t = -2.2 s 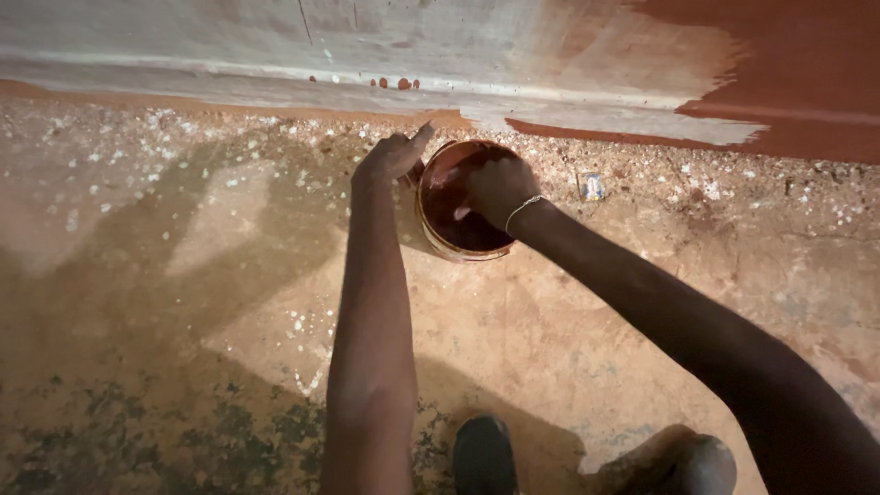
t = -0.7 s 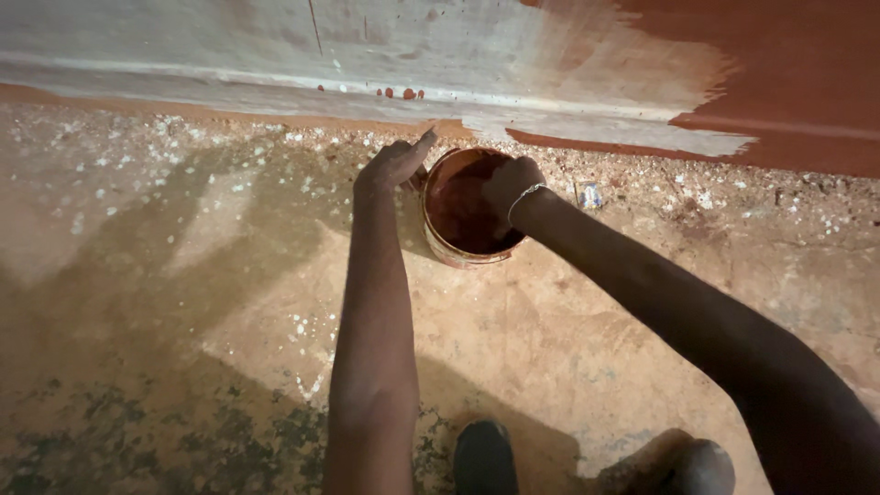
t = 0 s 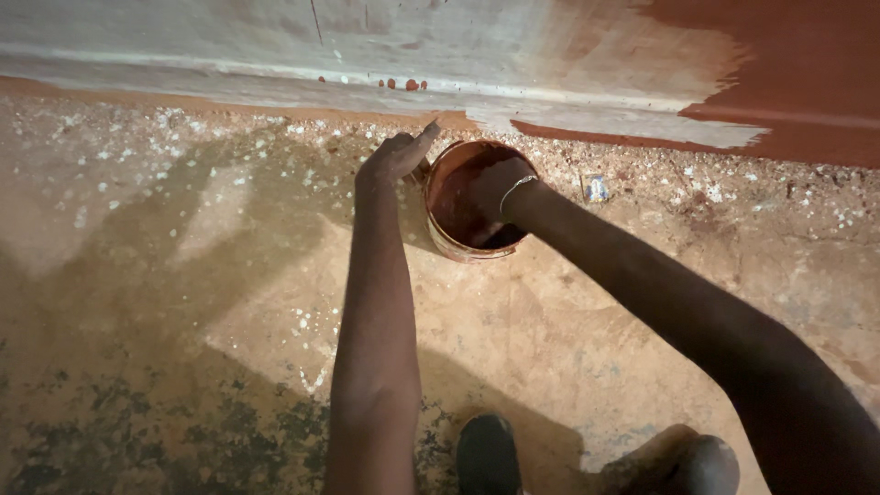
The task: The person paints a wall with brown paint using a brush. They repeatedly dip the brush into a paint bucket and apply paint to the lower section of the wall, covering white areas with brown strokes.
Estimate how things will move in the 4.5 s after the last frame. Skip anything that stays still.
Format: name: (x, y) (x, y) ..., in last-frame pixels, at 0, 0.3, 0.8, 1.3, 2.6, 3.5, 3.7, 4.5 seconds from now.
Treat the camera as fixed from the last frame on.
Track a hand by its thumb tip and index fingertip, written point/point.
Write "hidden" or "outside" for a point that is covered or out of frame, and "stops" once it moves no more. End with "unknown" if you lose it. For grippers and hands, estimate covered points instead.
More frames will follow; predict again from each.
left hand: (438, 125)/(414, 146) (439, 126)/(417, 150) (435, 128)/(423, 165) (436, 122)/(423, 166) (437, 121)/(421, 157) (439, 124)/(424, 168) stops
right hand: (477, 243)/(483, 200) (472, 202)/(475, 183) (491, 211)/(497, 185) (490, 217)/(482, 190) (467, 212)/(472, 200) (478, 189)/(484, 191) (490, 212)/(493, 194) (486, 229)/(502, 203)

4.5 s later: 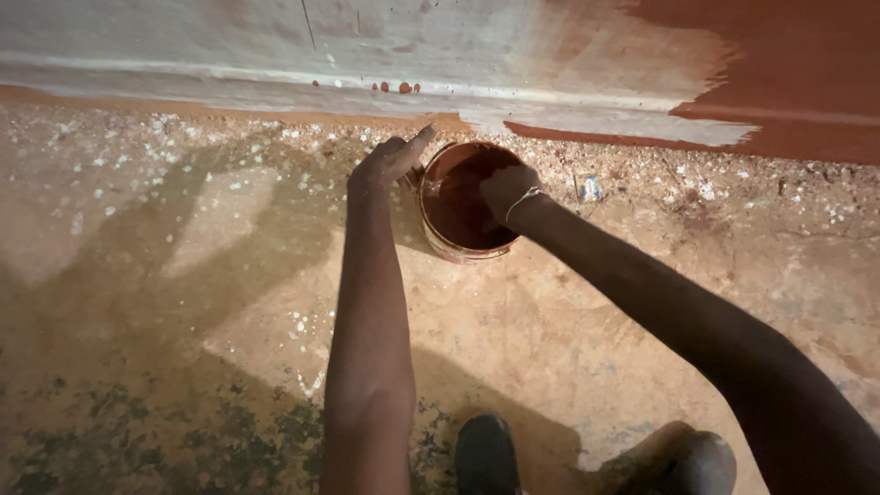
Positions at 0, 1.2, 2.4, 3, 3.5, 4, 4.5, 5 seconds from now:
flat paintbrush coated in brown paint: (470, 197) (531, 197) (540, 200) (550, 199) (541, 184) (525, 211) (557, 213) (584, 208)
left hand: (432, 128)/(416, 169) (438, 136)/(414, 154) (445, 141)/(422, 168) stops
right hand: (482, 230)/(498, 204) (579, 211)/(569, 193) (592, 216)/(572, 199) (606, 224)/(587, 203) (606, 204)/(600, 179) (596, 237)/(565, 213) (633, 227)/(591, 210) (665, 220)/(619, 205)

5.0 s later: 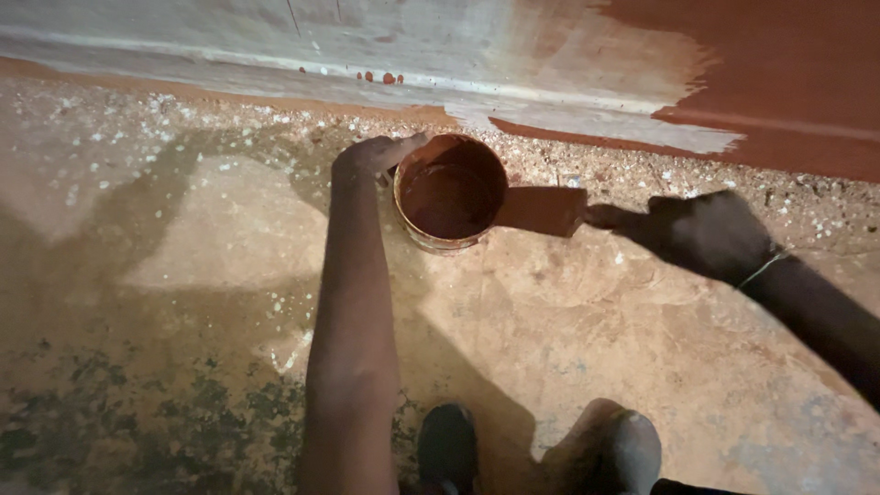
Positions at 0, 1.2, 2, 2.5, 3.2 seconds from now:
flat paintbrush coated in brown paint: (554, 210) (561, 186) (542, 211) (510, 197) (568, 207)
right hand: (633, 228)/(588, 211) (627, 198)/(606, 179) (618, 228)/(568, 214) (565, 218)/(542, 200) (606, 213)/(604, 220)

